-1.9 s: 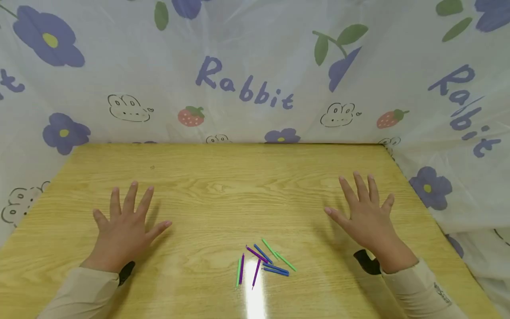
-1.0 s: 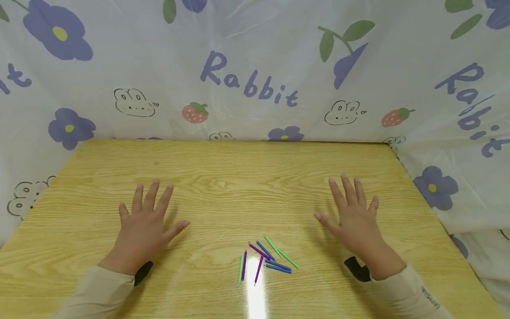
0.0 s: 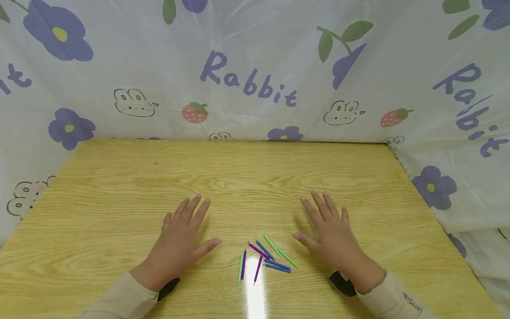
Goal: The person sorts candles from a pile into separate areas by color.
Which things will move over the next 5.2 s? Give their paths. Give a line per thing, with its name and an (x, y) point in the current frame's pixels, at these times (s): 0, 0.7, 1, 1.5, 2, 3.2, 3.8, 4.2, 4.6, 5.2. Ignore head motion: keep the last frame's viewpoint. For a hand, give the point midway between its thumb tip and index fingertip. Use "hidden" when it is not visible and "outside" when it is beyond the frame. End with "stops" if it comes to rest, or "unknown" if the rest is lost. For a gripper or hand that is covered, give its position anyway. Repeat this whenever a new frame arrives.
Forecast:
green candle: (288, 259) (288, 259) (288, 259) (288, 259) (288, 259) (287, 256) (287, 253) (287, 252) (288, 244) (287, 222)
left hand: (208, 219) (226, 228) (230, 234) (235, 245) (236, 251) (235, 259) (234, 259) (233, 259) stops
right hand: (290, 215) (280, 223) (278, 225) (275, 228) (271, 237) (277, 251) (279, 251) (279, 250) (280, 242) (279, 220)

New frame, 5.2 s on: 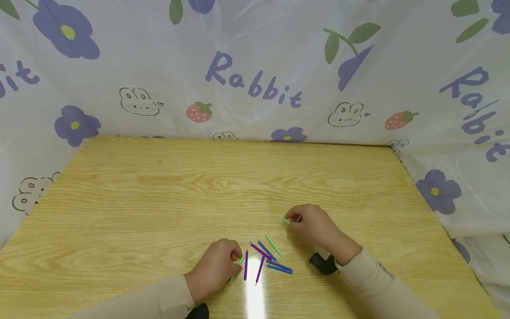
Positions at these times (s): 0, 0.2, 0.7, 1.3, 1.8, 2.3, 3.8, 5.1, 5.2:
green candle: (290, 223) (289, 215) (283, 199) (274, 185) (267, 176) stops
right hand: (282, 221) (281, 213) (275, 197) (265, 183) (260, 175) (257, 171) (257, 170) (265, 185) (265, 188)

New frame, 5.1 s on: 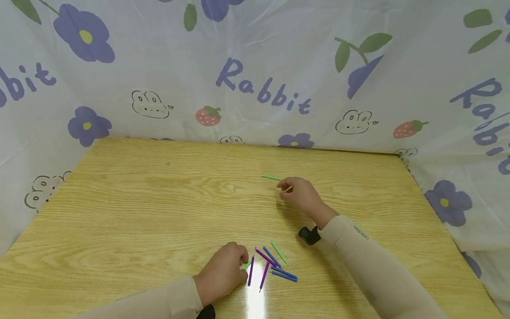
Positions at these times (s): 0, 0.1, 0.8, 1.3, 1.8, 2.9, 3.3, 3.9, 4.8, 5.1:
green candle: (243, 269) (243, 269) (243, 269) (243, 269) (243, 269) (240, 250) (234, 228) (237, 209) (248, 187) (252, 180)
left hand: (237, 268) (237, 268) (237, 269) (239, 270) (239, 269) (235, 247) (229, 226) (231, 209) (244, 186) (247, 180)
right hand: (271, 190) (272, 192) (271, 209) (272, 226) (273, 241) (270, 249) stops

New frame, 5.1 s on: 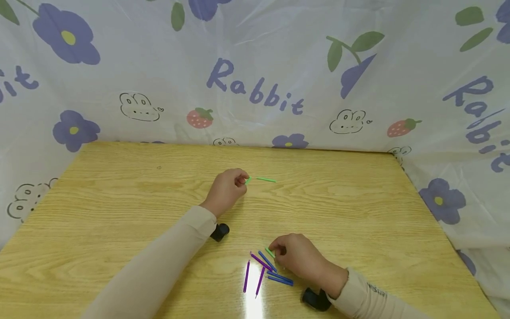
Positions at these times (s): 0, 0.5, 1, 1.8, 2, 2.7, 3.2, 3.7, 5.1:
green candle: (245, 183) (248, 180) (254, 177) (256, 177) (257, 178) (259, 183) stops
left hand: (241, 183) (244, 180) (250, 177) (251, 177) (252, 178) (253, 182) (254, 181) (252, 181) (239, 203)

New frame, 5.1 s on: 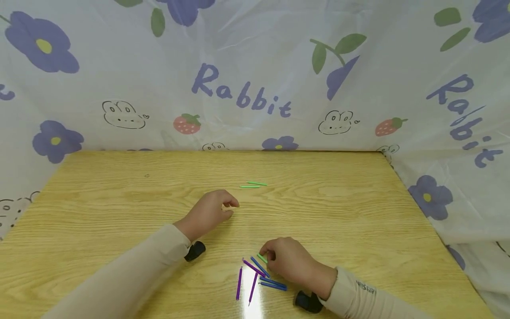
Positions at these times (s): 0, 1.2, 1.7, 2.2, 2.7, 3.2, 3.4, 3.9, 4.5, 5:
green candle: (266, 261) (265, 262) (265, 262) (265, 261) (266, 262) (266, 262) (266, 261) (266, 260) (269, 254) (270, 233)
left hand: (229, 209) (230, 251) (234, 264) (232, 271) stops
right hand: (259, 258) (258, 259) (258, 259) (258, 260) (258, 260) (258, 260) (258, 260) (258, 259) (262, 252) (263, 230)

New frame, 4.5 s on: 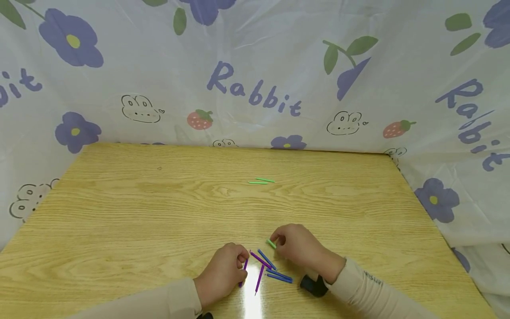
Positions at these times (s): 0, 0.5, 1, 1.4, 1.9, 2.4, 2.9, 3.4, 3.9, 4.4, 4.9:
green candle: (276, 247) (278, 228) (277, 211) (273, 203) (268, 194) (264, 190) (262, 190) stops
right hand: (269, 245) (271, 225) (269, 209) (265, 200) (259, 193) (257, 191) (254, 189) stops

